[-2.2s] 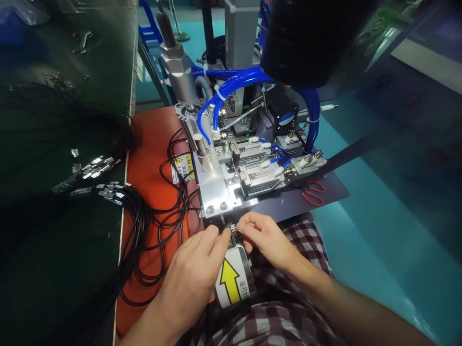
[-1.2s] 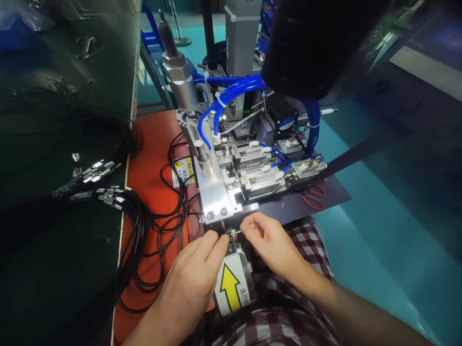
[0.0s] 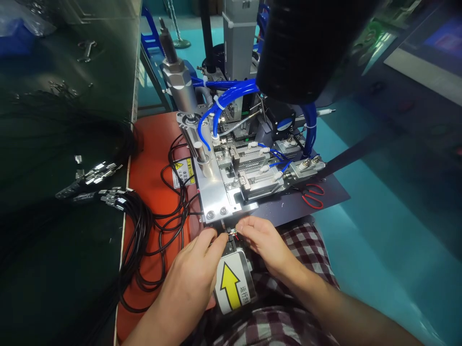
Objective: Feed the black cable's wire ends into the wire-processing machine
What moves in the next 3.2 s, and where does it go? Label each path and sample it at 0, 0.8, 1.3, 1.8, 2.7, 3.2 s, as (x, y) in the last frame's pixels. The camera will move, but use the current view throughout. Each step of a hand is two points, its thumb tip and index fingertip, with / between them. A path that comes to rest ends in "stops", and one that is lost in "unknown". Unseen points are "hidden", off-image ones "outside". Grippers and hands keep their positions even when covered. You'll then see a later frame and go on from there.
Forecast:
black cable with colored wire ends: (228, 235) (228, 235) (228, 234) (229, 233) (199, 244) (174, 226)
left hand: (213, 253)/(229, 237) (211, 251)/(227, 236) (211, 257)/(228, 238) (213, 257)/(230, 237) (192, 284)/(191, 255) (187, 284)/(186, 259)
right hand: (235, 225)/(241, 235) (241, 230)/(242, 240) (238, 221)/(241, 234) (234, 222)/(239, 236) (232, 226)/(237, 237) (268, 238)/(261, 245)

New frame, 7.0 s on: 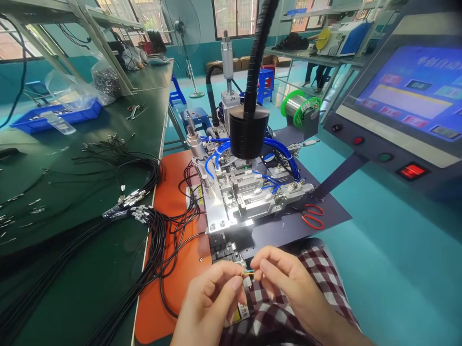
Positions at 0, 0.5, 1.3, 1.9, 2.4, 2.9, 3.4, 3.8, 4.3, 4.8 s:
left hand: (245, 275)/(249, 281) (241, 277)/(241, 257) (237, 269)/(238, 287) (240, 270)/(239, 280) (239, 269)/(238, 284) (246, 272)/(242, 289) (243, 272)/(242, 285) (241, 273)/(241, 273) (243, 272)/(240, 280) (244, 278)/(239, 288)
right hand: (255, 259)/(252, 270) (243, 267)/(248, 278) (237, 282)/(245, 296) (243, 271)/(246, 278) (241, 275)/(246, 280) (244, 273)/(249, 280) (242, 270)/(249, 282) (243, 267)/(248, 282) (243, 268)/(250, 284) (244, 271)/(249, 287)

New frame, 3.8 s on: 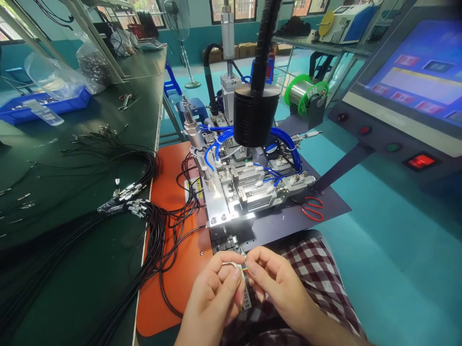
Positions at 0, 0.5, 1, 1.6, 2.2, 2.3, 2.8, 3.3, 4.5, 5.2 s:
black cable with colored wire ends: (237, 267) (241, 272) (241, 275) (239, 278) (241, 275) (240, 275) (241, 276) (242, 275) (229, 240) (229, 240)
left hand: (243, 266)/(243, 266) (245, 265)/(242, 273) (247, 271)/(241, 281) (244, 271)/(240, 279) (244, 271)/(240, 280) (243, 270)/(239, 279) (243, 271)/(238, 280) (246, 270)/(241, 279) (218, 252)/(232, 244) (218, 252)/(231, 241)
right hand: (246, 261)/(250, 275) (245, 261)/(252, 277) (246, 264)/(251, 280) (238, 280)/(246, 288) (242, 276)/(249, 281) (242, 277)/(249, 282) (243, 273)/(249, 279) (247, 271)/(253, 282) (239, 232)/(245, 241) (236, 231)/(243, 241)

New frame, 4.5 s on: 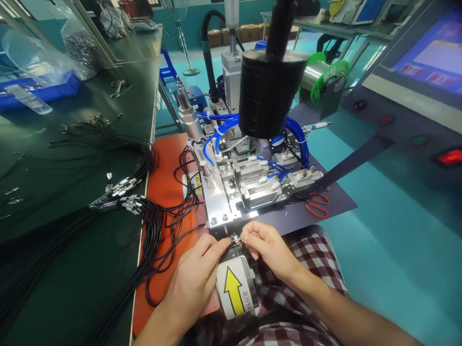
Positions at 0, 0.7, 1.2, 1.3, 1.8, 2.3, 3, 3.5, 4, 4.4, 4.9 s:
right hand: (241, 232)/(247, 242) (238, 231)/(245, 241) (239, 230)/(245, 241) (239, 230)/(245, 241) (240, 233)/(245, 242) (242, 234)/(246, 242) (243, 235)/(245, 245) (240, 234)/(242, 241) stops

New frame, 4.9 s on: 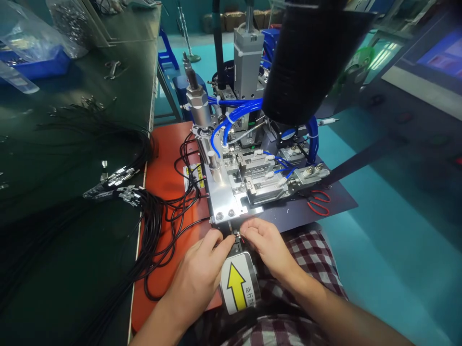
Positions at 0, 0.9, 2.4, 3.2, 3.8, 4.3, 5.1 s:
black cable with colored wire ends: (234, 236) (234, 236) (233, 236) (234, 236) (234, 233) (209, 250) (203, 250)
left hand: (225, 251)/(236, 238) (226, 251)/(236, 238) (222, 250)/(237, 239) (222, 254)/(237, 240) (222, 253)/(239, 238) (193, 295)/(196, 262) (186, 288)/(182, 261)
right hand: (242, 229)/(243, 235) (243, 241)/(246, 248) (241, 226)/(246, 237) (245, 229)/(250, 243) (242, 224)/(246, 237) (242, 229)/(246, 241) (274, 245)/(267, 256)

